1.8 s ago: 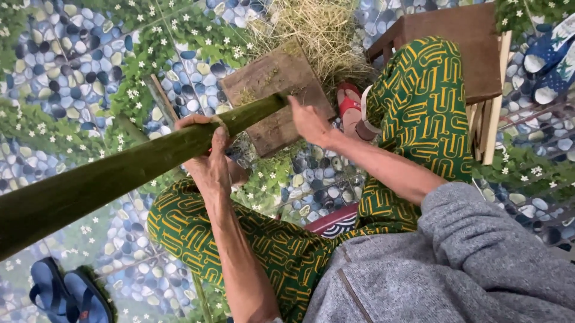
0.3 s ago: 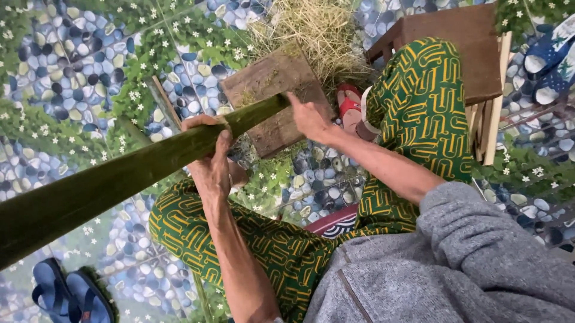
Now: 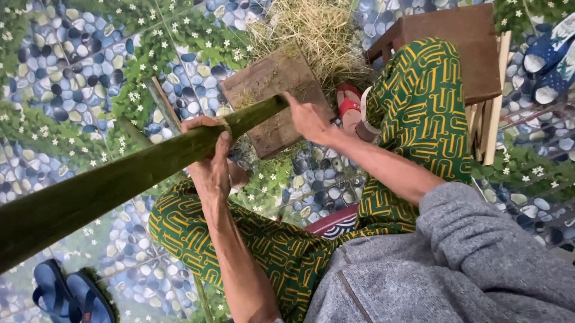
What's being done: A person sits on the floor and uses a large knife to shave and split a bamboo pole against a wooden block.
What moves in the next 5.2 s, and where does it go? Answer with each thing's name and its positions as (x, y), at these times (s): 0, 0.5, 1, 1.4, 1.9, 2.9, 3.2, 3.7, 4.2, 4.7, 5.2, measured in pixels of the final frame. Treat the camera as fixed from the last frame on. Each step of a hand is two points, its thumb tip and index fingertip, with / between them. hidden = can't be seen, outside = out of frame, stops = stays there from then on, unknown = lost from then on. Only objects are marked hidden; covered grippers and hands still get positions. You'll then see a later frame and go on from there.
split green bamboo pole: (203, 138) (201, 141) (198, 141) (201, 137) (193, 142) (190, 141) (191, 139) (195, 139) stops
large knife with orange handle: (283, 100) (292, 101) (283, 104) (297, 87) (328, 79) (279, 107) (280, 104) (274, 104) (275, 104) (279, 102) (275, 106)
left hand: (224, 125)/(213, 120) (221, 128)/(210, 124) (215, 123)/(199, 123) (215, 129)/(198, 126) (206, 132)/(192, 130) (214, 129)/(186, 126) (218, 128)/(192, 123) (218, 130)/(194, 125) stops
right hand: (293, 118)/(281, 98) (289, 124)/(274, 99) (293, 124)/(282, 106) (301, 97)/(296, 79) (310, 79)/(305, 72) (293, 124)/(290, 106) (293, 120)/(283, 108) (295, 119)/(297, 109) (292, 130)/(281, 111) (298, 129)/(293, 112) (292, 130)/(279, 112)

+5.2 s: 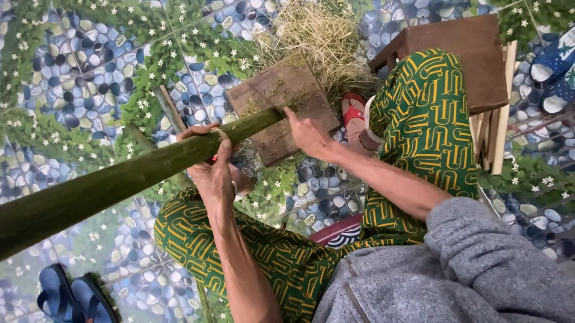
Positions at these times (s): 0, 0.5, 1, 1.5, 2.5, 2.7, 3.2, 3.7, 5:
large knife with orange handle: (280, 114) (294, 108) (286, 110) (293, 105) (275, 114) (294, 108) (276, 110) (287, 108) (285, 108)
left hand: (227, 134)/(204, 130) (230, 136)/(207, 131) (218, 134)/(194, 132) (224, 134)/(199, 131) (218, 133)/(194, 132) (217, 132)/(194, 131) (216, 133)/(193, 132) (213, 130)/(190, 132) (210, 129)/(191, 134)
right hand: (296, 138)/(284, 119) (308, 131)/(303, 110) (306, 139)/(297, 120) (309, 124)/(304, 106) (299, 135)/(287, 117) (294, 127)/(287, 104) (296, 134)/(281, 109) (302, 136)/(295, 116) (304, 132)/(292, 108)

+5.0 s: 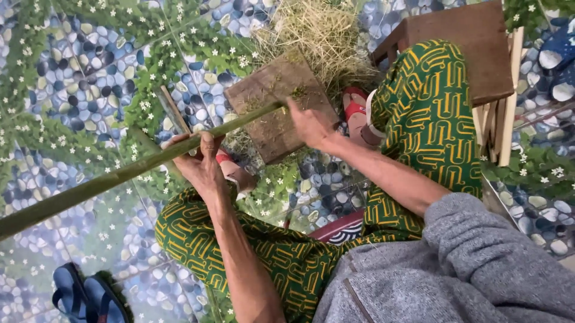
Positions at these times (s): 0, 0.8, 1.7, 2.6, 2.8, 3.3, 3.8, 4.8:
split green bamboo pole: (190, 143) (192, 145) (174, 135) (169, 129) (169, 129) (177, 120) (190, 118) (298, 82)
large knife with orange handle: (282, 104) (293, 101) (291, 100) (290, 101) (293, 99) (304, 76) (297, 73) (397, 9)
left hand: (205, 128)/(186, 133) (209, 133)/(185, 134) (184, 125)/(166, 127) (182, 118)/(166, 119) (185, 117)/(165, 118) (189, 108)/(176, 103) (189, 119)/(186, 100) (273, 103)/(253, 83)
right hand: (302, 128)/(290, 104) (309, 125)/(303, 102) (310, 128)/(298, 105) (299, 131)/(286, 107) (313, 119)/(294, 98) (296, 87)/(300, 101) (281, 86)/(299, 87) (344, 36)/(359, 6)

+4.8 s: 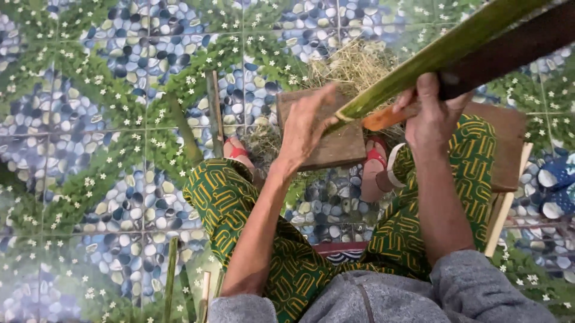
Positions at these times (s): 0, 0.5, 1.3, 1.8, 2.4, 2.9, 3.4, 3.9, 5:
split green bamboo pole: (368, 99) (266, 88) (241, 110) (248, 121) (244, 143) (258, 130) (266, 123) (304, 118) (262, 143)
large knife with orange handle: (472, 72) (395, 69) (334, 138) (315, 141) (321, 143) (313, 143) (275, 163) (362, 112) hidden
left hand: (334, 110)/(334, 85) (282, 103)/(274, 97) (230, 106)/(206, 92) (180, 126)/(147, 110) (120, 173)/(113, 149) (117, 196)/(138, 168) (159, 174)/(171, 154) (152, 152)/(173, 144) (285, 138)/(282, 124)
right hand: (422, 77)/(442, 60) (382, 70)/(364, 80) (334, 134)/(336, 130) (315, 139)/(312, 138) (319, 138)/(317, 138) (314, 141)/(311, 143) (277, 166)/(274, 164) (354, 101)/(352, 114) (319, 166)/(324, 143)

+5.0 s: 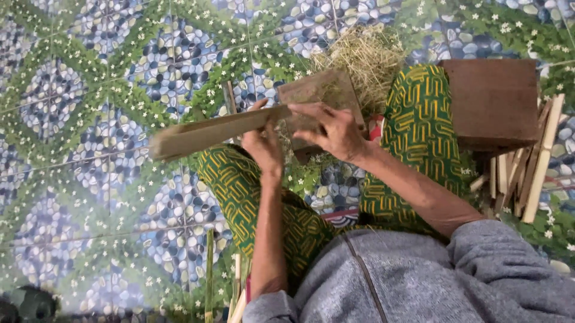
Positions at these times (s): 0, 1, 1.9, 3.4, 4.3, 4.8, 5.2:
split green bamboo pole: (252, 121) (257, 163) (265, 147) (246, 166) (248, 165) (243, 168) (241, 174)
large knife with orange handle: hidden (333, 133) (326, 127) (332, 130) (312, 139) (302, 145) (299, 151)
left hand: (272, 115)/(265, 102) (236, 175)/(231, 165) (239, 172)/(231, 169) (224, 178)/(223, 178) (228, 171)/(234, 173) (228, 175)/(231, 178) (230, 179)/(229, 175)
right hand: (296, 130)/(294, 108) (332, 131)/(330, 129) (325, 130)/(323, 127) (331, 130)/(330, 132) (312, 139)/(315, 142) (300, 147)/(305, 149) (299, 152)/(303, 151)

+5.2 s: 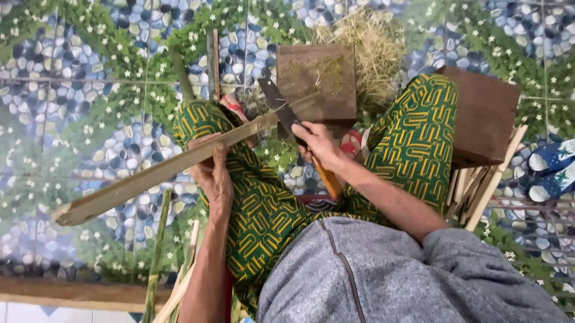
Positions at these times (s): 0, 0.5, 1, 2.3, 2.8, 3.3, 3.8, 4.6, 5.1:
split green bamboo pole: (232, 137) (231, 139) (234, 138) (249, 125) (250, 135) (251, 129) (246, 130) (256, 134) (266, 133)
large knife with orange handle: (292, 126) (305, 120) (286, 127) (225, 156) (322, 103) (309, 107) (303, 113) (273, 97) (325, 54)
left hand: (219, 141)/(217, 136) (223, 141)/(222, 137) (230, 139)/(230, 134) (232, 159)/(223, 147) (248, 135)/(243, 129) (235, 131)/(226, 131) (231, 131)/(222, 132) (254, 134)/(251, 130) (261, 138)/(258, 131)
right hand: (293, 127)/(295, 128) (304, 119)/(304, 122) (285, 127)/(284, 131) (228, 160)/(226, 164) (321, 103)/(321, 109) (309, 109)/(310, 114) (302, 113)/(302, 116) (266, 122)/(276, 105) (306, 72)/(316, 61)

